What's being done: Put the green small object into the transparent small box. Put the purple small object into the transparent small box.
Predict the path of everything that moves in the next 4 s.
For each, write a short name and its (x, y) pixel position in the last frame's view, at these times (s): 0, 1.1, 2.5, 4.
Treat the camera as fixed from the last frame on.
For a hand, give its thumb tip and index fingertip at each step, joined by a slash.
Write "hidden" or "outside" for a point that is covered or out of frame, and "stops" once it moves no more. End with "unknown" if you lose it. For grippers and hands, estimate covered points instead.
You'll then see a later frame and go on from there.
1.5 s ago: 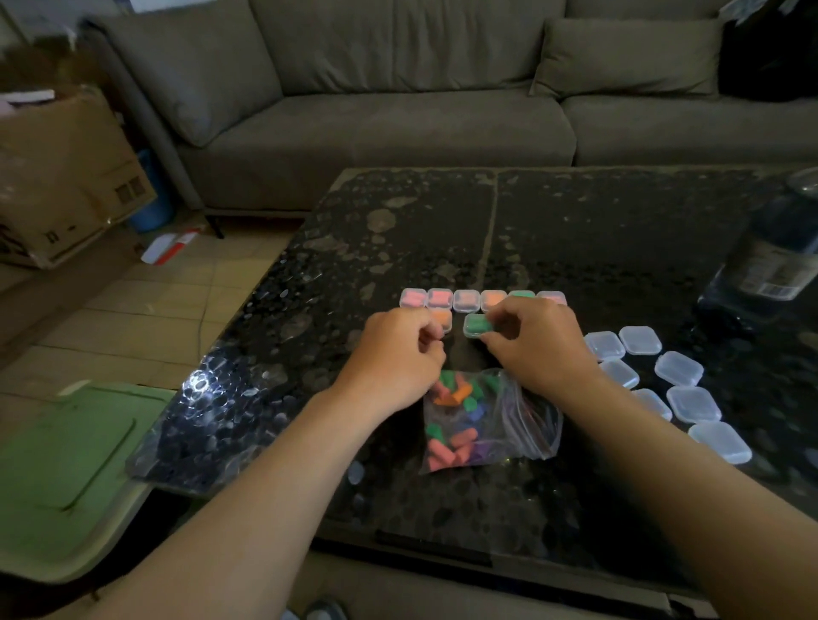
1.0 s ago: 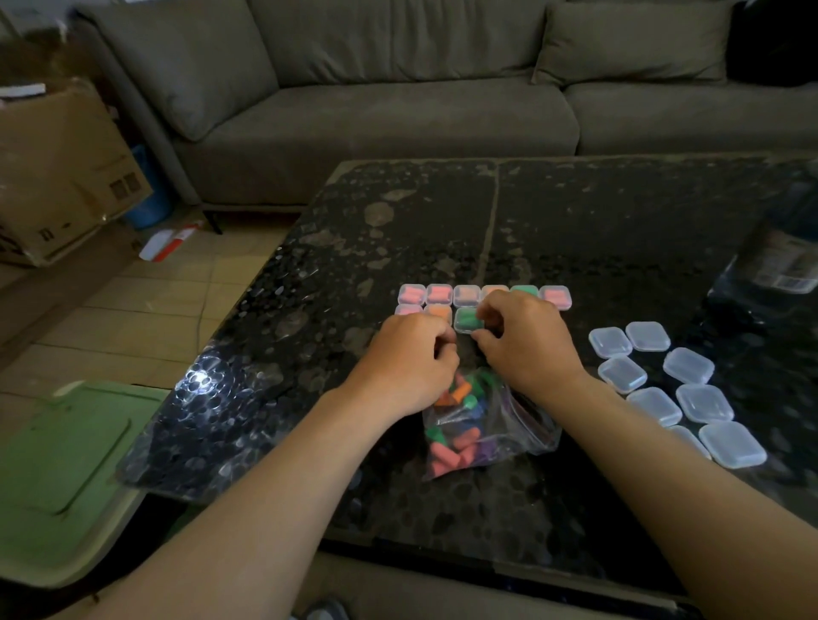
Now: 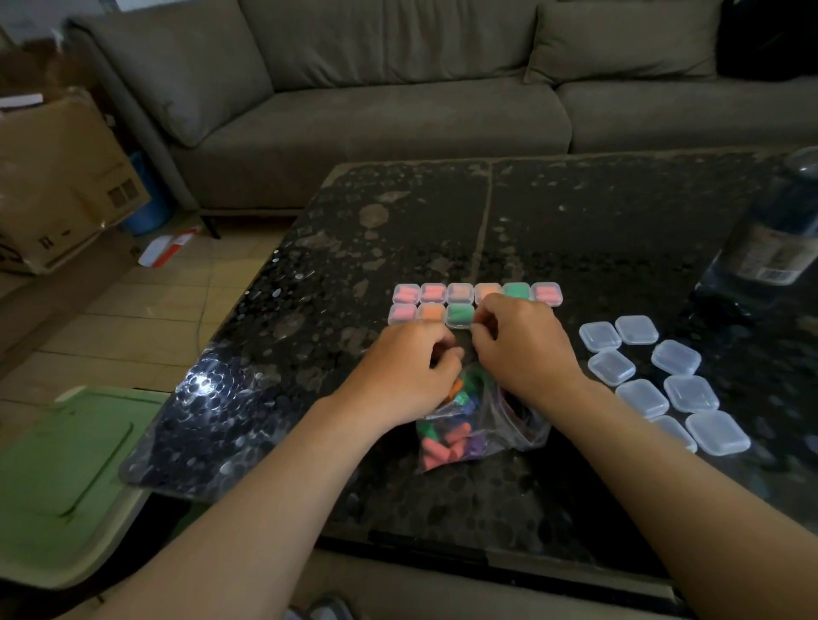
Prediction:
small clear hinged box: (611, 367) (601, 361) (540, 341) (494, 347)
left hand: (458, 346)/(461, 354) (539, 364)/(534, 367) (526, 354)/(526, 334) (480, 335)/(481, 311)
right hand: (475, 321)/(475, 321) (594, 355)/(601, 336) (527, 361)/(528, 318) (539, 352)/(533, 334)

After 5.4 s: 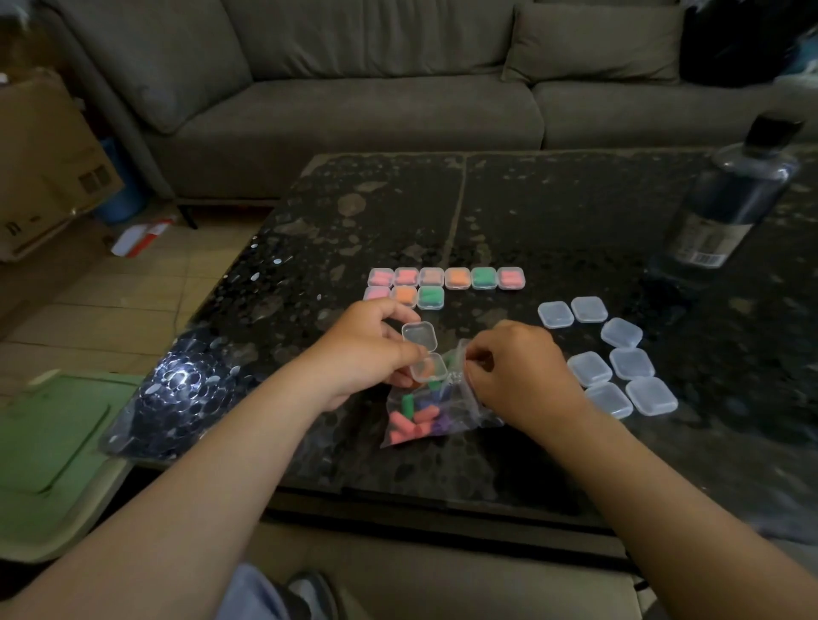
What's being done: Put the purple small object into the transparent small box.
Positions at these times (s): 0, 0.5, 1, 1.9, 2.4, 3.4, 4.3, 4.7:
small clear hinged box: (424, 353) (424, 351) (426, 350) (426, 348) (442, 331) (415, 331) (420, 343) (419, 343)
green foam earplug: hidden hidden hidden (481, 347) (453, 326) (419, 336) (425, 349) (424, 349)
clear zip bag of colorful earplugs: (438, 403) (438, 401) (439, 400) (446, 391) (449, 390) (449, 390) (439, 392) (435, 392)
left hand: (423, 356)/(422, 326) (423, 351)/(422, 321) (426, 352)/(428, 320) (421, 349)/(428, 317) (439, 329)/(454, 290) (409, 340)/(420, 298) (416, 351)/(424, 311) (418, 352)/(425, 312)
right hand: (463, 357)/(461, 358) (467, 355)/(466, 358) (464, 359)/(461, 359) (483, 347)/(473, 339) (464, 330)/(450, 293) (485, 360)/(484, 359) (450, 363)/(448, 374) (457, 351)/(448, 359)

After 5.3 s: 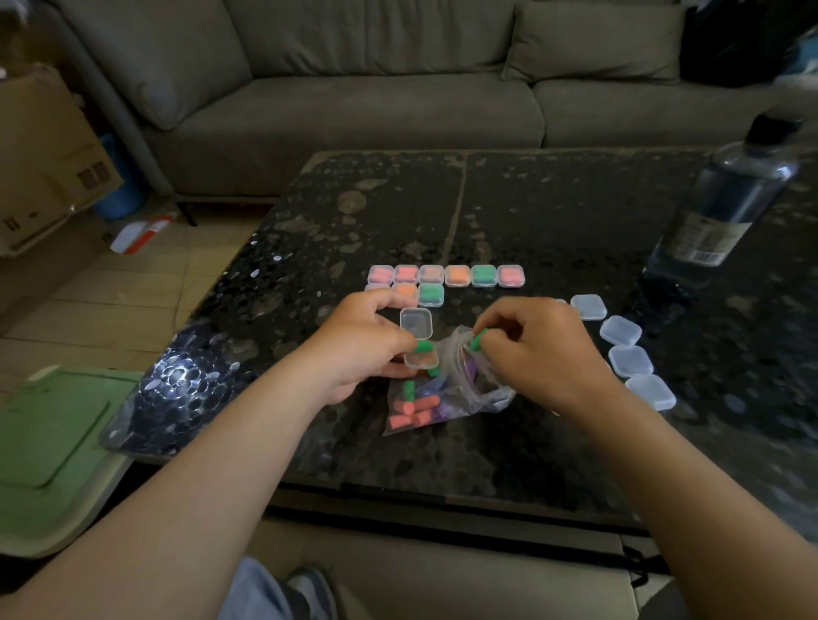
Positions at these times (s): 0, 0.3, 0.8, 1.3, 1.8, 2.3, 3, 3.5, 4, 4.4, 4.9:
small clear hinged box: (419, 340) (431, 328) (435, 313) (432, 305) (453, 302) (450, 310) (452, 316) (451, 317) (456, 312) (460, 294) (457, 304)
green foam earplug: (423, 346) (437, 335) (442, 317) (436, 310) (458, 302) hidden hidden hidden hidden hidden hidden
green foam earplug: (477, 341) (467, 327) (447, 327) (442, 320) (463, 309) hidden hidden hidden hidden hidden hidden
left hand: (421, 348)/(423, 308) (429, 338)/(432, 298) (431, 325)/(440, 300) (423, 313)/(436, 287) (451, 312)/(461, 289) (446, 328)/(461, 304) (443, 323)/(454, 302) (443, 325)/(456, 309) (452, 321)/(459, 305) (454, 307)/(461, 286) (439, 299)/(452, 294)
right hand: (489, 329)/(472, 332) (482, 325)/(464, 312) (464, 321)/(453, 311) (459, 328)/(452, 294) (455, 325)/(450, 284) (456, 327)/(453, 295) (461, 325)/(456, 304) (462, 326)/(454, 307) (469, 320)/(461, 294) (471, 302)/(467, 286) (471, 304)/(465, 290)

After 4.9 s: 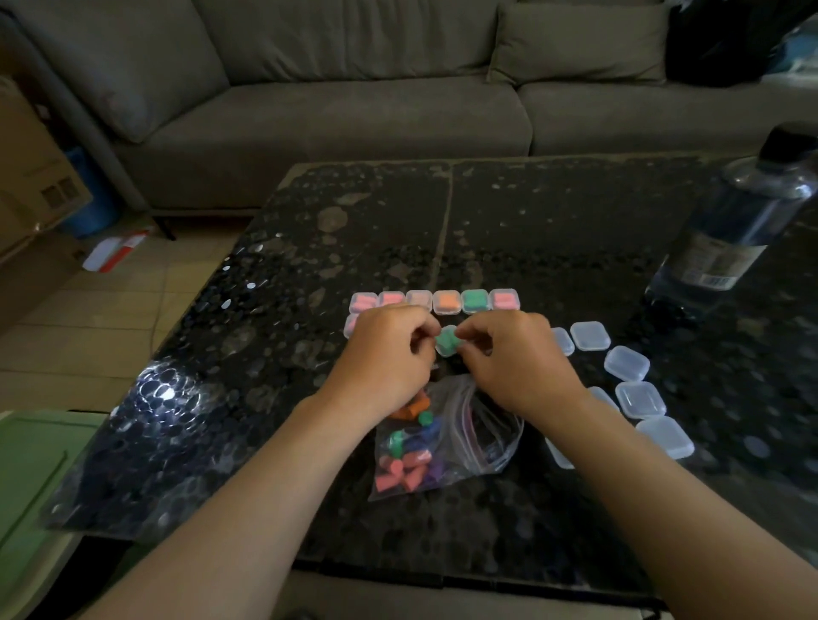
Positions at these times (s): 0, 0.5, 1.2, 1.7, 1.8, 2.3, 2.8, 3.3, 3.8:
small clear hinged box: (447, 340) (448, 340) (450, 337) (456, 344) (455, 344) (451, 337) (450, 325) stops
left hand: (427, 333)/(442, 327) (428, 355)/(441, 338) (419, 345)/(436, 338) (428, 352)/(445, 332) (428, 352)/(445, 331) (404, 338)/(425, 318) (409, 347)/(431, 323) (414, 342)/(433, 319) (471, 353)/(488, 342)
right hand: (463, 338)/(456, 321) (471, 341)/(456, 326) (459, 346)/(462, 328) (468, 350)/(458, 321) (463, 351)/(458, 325) (458, 345)/(457, 326) (454, 343)/(452, 312) (455, 347)/(449, 312) (551, 359)/(538, 320)

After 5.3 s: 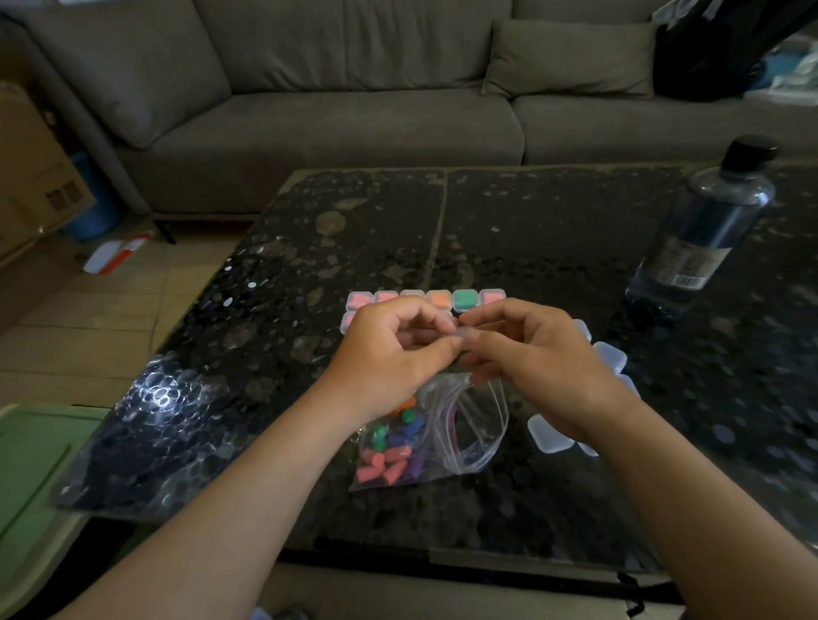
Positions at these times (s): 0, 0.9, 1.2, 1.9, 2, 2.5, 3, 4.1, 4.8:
small clear hinged box: (464, 336) (472, 343) (468, 344) (450, 342) (445, 342) (400, 369) (401, 385) (423, 365) (422, 369)
left hand: (460, 345)/(456, 336) (457, 350)/(469, 330) (450, 333)/(465, 321) (442, 331)/(449, 311) (433, 337)/(438, 306) (399, 372)/(404, 332) (399, 389)/(410, 347) (419, 364)/(425, 320) (425, 376)/(424, 326)
right hand: (464, 338)/(457, 325) (462, 353)/(461, 335) (460, 356)/(459, 334) (447, 349)/(458, 319) (451, 346)/(458, 328) (463, 408)/(457, 410) (447, 419)/(446, 411) (441, 364)/(437, 360) (442, 372)/(432, 360)

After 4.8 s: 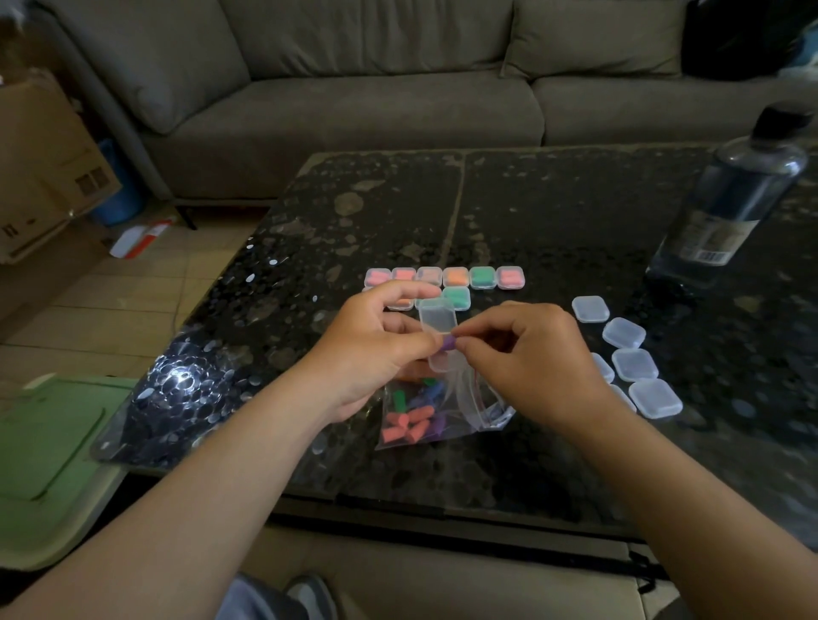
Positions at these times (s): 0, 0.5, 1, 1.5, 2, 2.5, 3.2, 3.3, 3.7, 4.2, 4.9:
small clear hinged box: (441, 335) (420, 363) (421, 367) (425, 370) (426, 369) (428, 367) (426, 356) (428, 356) (438, 339) (435, 331) (435, 313)
purple foam earplug: (447, 343) (426, 369) (428, 375) (434, 377) (435, 377) (436, 375) (434, 365) (436, 364) (445, 344) (445, 342) (440, 320)
purple foam earplug: hidden hidden hidden hidden hidden hidden (486, 336) (485, 333) (467, 335) (444, 351) (443, 327)
clear zip bag of colorful earplugs: (444, 403) (443, 404) (441, 412) (440, 415) (441, 415) (443, 411) (454, 386) (454, 386) (444, 392) stops
left hand: (444, 344)/(442, 296) (424, 370)/(426, 328) (425, 377)/(426, 334) (428, 378)/(430, 333) (432, 379)/(431, 332) (431, 377)/(431, 331) (433, 368)/(426, 321) (435, 363)/(429, 318) (442, 344)/(432, 301) (439, 336)/(430, 295) (430, 312)/(435, 285)
right hand: (460, 340)/(450, 329) (469, 391)/(466, 391) (471, 406)/(473, 430) (458, 417)/(462, 433) (462, 408)/(466, 429) (463, 413)/(458, 418) (486, 338)/(490, 325) (486, 336)/(488, 319) (474, 334)/(455, 321) (452, 355)/(443, 326) (467, 346)/(456, 293)

